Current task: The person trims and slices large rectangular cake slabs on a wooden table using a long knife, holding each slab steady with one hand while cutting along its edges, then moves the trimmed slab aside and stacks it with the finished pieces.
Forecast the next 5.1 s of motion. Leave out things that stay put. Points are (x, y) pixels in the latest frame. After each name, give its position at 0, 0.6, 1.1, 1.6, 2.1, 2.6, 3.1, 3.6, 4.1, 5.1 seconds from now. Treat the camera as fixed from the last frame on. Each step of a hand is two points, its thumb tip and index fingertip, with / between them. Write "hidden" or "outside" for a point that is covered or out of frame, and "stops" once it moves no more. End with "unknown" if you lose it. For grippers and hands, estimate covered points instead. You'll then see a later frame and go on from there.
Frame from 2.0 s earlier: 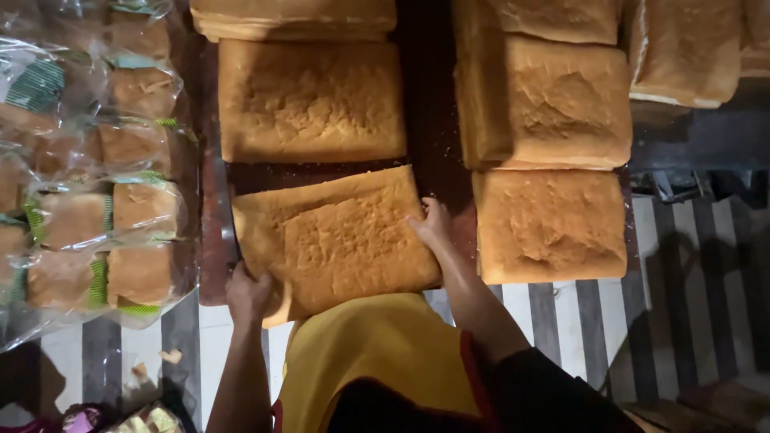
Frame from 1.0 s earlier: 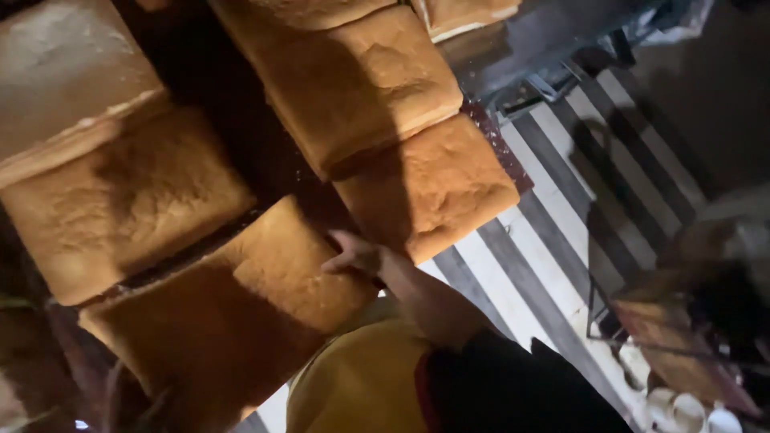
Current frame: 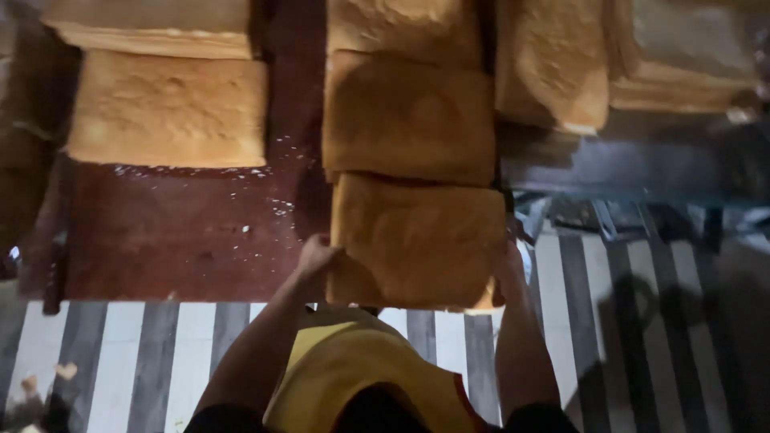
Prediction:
golden rectangular cake slab: (416, 243) (392, 241) stops
golden cake slab with wrinkled top: (168, 111) (168, 111) (168, 111) (183, 129) (186, 236) (208, 248) (182, 242) (150, 251) stops
long knife with dark handle: (60, 229) (60, 229) (60, 229) (60, 229) (60, 229) (71, 285) (61, 374) (94, 283) (143, 360) (121, 311)
left hand: (342, 248)/(333, 240) (270, 238)/(269, 218) (152, 209)/(154, 202) (116, 153)/(111, 167) (71, 247)/(48, 232) (80, 352)/(78, 351) outside (114, 342)/(112, 328) outside/(153, 412) (117, 331)/(105, 310)
right hand: (490, 253)/(494, 238) (396, 233)/(400, 223) (275, 175)/(289, 162) (276, 169)/(292, 169) (313, 264)/(330, 261) (283, 248)/(299, 242) (248, 245)/(268, 243) (134, 295)/(121, 256) (106, 298)/(80, 262) (96, 303)/(77, 266)

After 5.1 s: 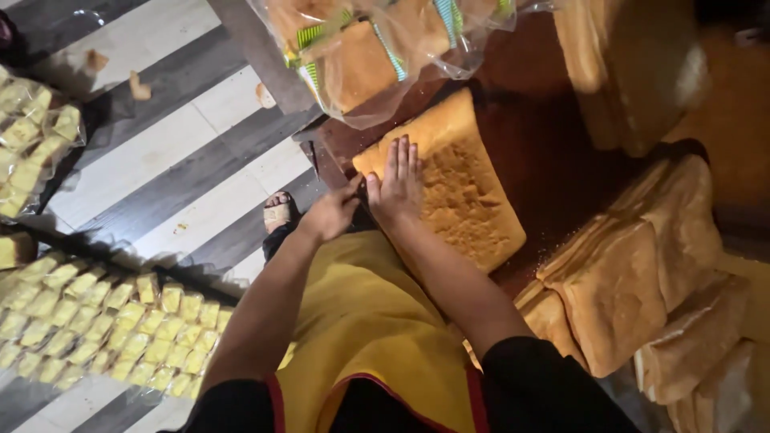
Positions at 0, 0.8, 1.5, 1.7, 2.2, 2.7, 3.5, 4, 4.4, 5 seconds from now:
long knife with dark handle: (360, 190) (356, 195) (341, 200) (357, 189) (336, 207) (336, 219) (430, 177) (435, 177) (338, 226) (358, 226)
left hand: (353, 207)/(356, 178) (337, 221)/(346, 194) (323, 227)/(329, 207) (352, 203)/(356, 186) (316, 228)/(322, 206) (307, 242)/(317, 221) (364, 213)/(369, 200) (364, 208)/(368, 199) (259, 281)/(270, 254) (313, 265)/(318, 247)
right hand: (371, 177)/(397, 142) (427, 146)/(450, 114) (435, 139)/(463, 109) (434, 140)/(461, 111) (433, 142)/(452, 113) (431, 141)/(448, 112) (432, 140)/(450, 111) (399, 223)/(428, 192) (398, 222)/(427, 192) (394, 215)/(419, 188)

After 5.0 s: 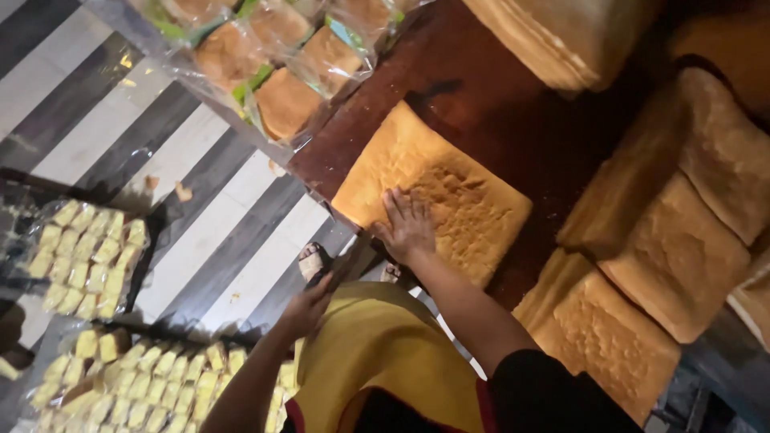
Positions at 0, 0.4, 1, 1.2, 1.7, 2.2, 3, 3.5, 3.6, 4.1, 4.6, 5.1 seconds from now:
golden cake slab with wrinkled top: (433, 195) (433, 195) (433, 195) (433, 195) (417, 182) (409, 181) stops
long knife with dark handle: (359, 250) (367, 246) (419, 181) (413, 193) (362, 234) (345, 241) (360, 238) (361, 244) (366, 230) (358, 246) (365, 253) (377, 248)
left hand: (328, 299)/(329, 282) (356, 275)/(359, 247) (376, 261)/(380, 234) (364, 263)/(370, 236) (338, 281)/(344, 252) (325, 284)/(327, 261) (348, 272)/(348, 254) (339, 280)/(342, 261) (352, 258)/(354, 239) (333, 290)/(338, 264) (338, 290)/(344, 264) (345, 288)/(352, 263)
right hand: (375, 225)/(388, 193) (375, 225)/(385, 192) (376, 219)/(379, 192) (422, 216)/(431, 192) (448, 230)/(487, 218) (390, 242)/(397, 205) (385, 239)/(388, 203) (383, 230)/(388, 199) (383, 228)/(387, 197) (380, 229)/(383, 202) (379, 227)/(382, 200) (460, 213)/(473, 195)

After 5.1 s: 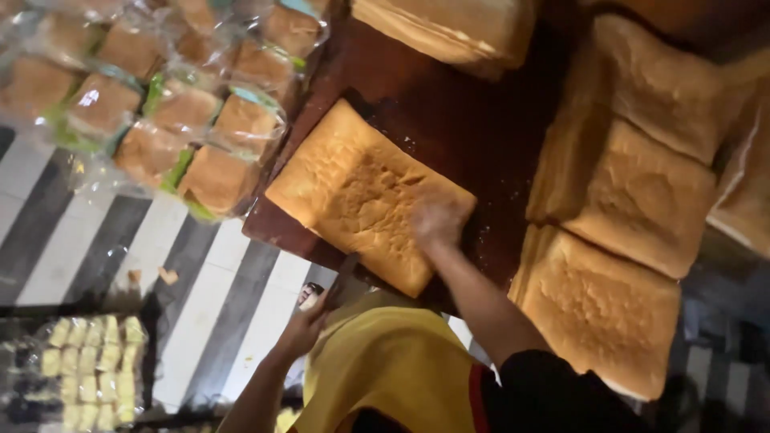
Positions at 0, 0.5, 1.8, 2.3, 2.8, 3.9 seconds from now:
long knife with dark handle: (345, 271) (384, 216) (369, 240) (382, 239) (392, 233) (344, 284)
left hand: (323, 319)/(325, 293) (342, 299)/(345, 273) (323, 313)/(332, 285) (334, 305)/(341, 280) (343, 291)/(350, 280) (332, 297)/(341, 279)
right hand: (411, 215)/(420, 194) (441, 216)/(473, 199) (432, 211)/(455, 195) (432, 210)/(452, 192) (435, 207)/(462, 198) (429, 203)/(452, 189)

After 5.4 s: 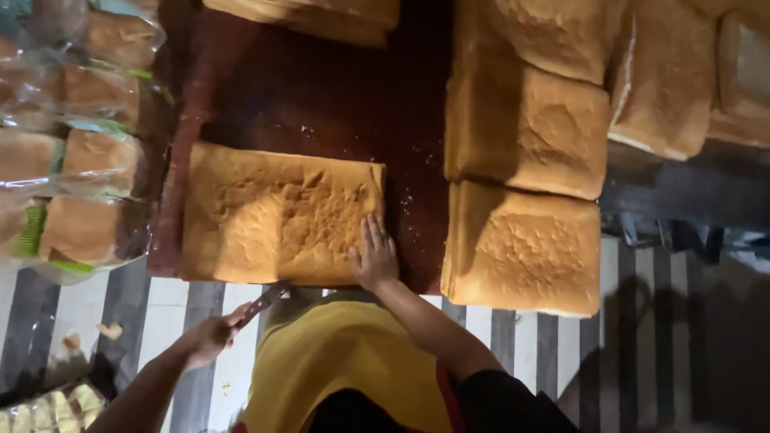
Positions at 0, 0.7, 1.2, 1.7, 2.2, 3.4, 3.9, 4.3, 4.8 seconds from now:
golden cake slab with wrinkled top: (284, 216) (284, 216) (284, 216) (284, 216) (284, 216) (284, 216) (294, 219) (294, 223) (311, 261)
long knife with dark handle: (274, 295) (361, 240) (343, 263) (319, 289) (284, 313) (297, 308) (183, 208) (175, 200) (175, 200)
left hand: (239, 326)/(258, 305) (308, 304)/(311, 285) (300, 309)/(310, 286) (278, 317)/(292, 297) (207, 354)/(236, 327) (198, 356)/(219, 343) (188, 287)/(180, 266) (214, 252)/(200, 236) (232, 266)/(236, 276)
right hand: (352, 250)/(366, 218) (361, 246)/(367, 219) (359, 245)/(361, 219) (360, 250)/(361, 221) (367, 246)/(364, 220) (434, 222)/(431, 212) (382, 243)/(385, 241) (373, 236)/(373, 236) (388, 275)/(383, 275)

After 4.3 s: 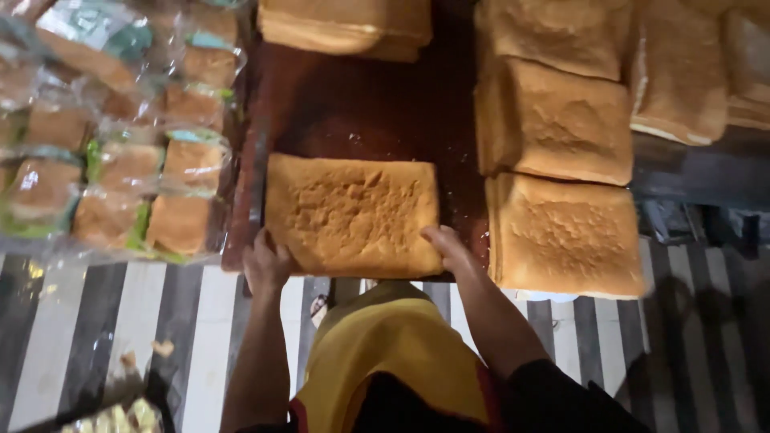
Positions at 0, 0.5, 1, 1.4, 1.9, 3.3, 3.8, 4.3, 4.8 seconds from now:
golden cake slab with wrinkled top: (351, 216) (364, 254) (377, 246) (541, 229) (539, 222) (563, 235) stops
cake slab with pale smooth underside: (345, 19) (345, 19) (345, 19) (345, 19) (345, 19) (345, 19) (333, 3) (364, 172) (345, 206)
left hand: (280, 243)/(266, 229) (294, 257)/(295, 268) (312, 236)/(305, 209) (467, 241)/(464, 212) (499, 225)/(479, 213) (273, 51)/(251, 36) (265, 41)/(250, 32) (247, 131)/(255, 132) (283, 238)/(250, 226)
right hand: (424, 230)/(422, 231) (439, 268)/(432, 268) (473, 249)/(464, 234) (644, 247)/(632, 230) (623, 261)/(618, 249) (396, 62)/(409, 46) (395, 61)/(405, 57) (481, 141)/(465, 150) (417, 213)/(429, 201)

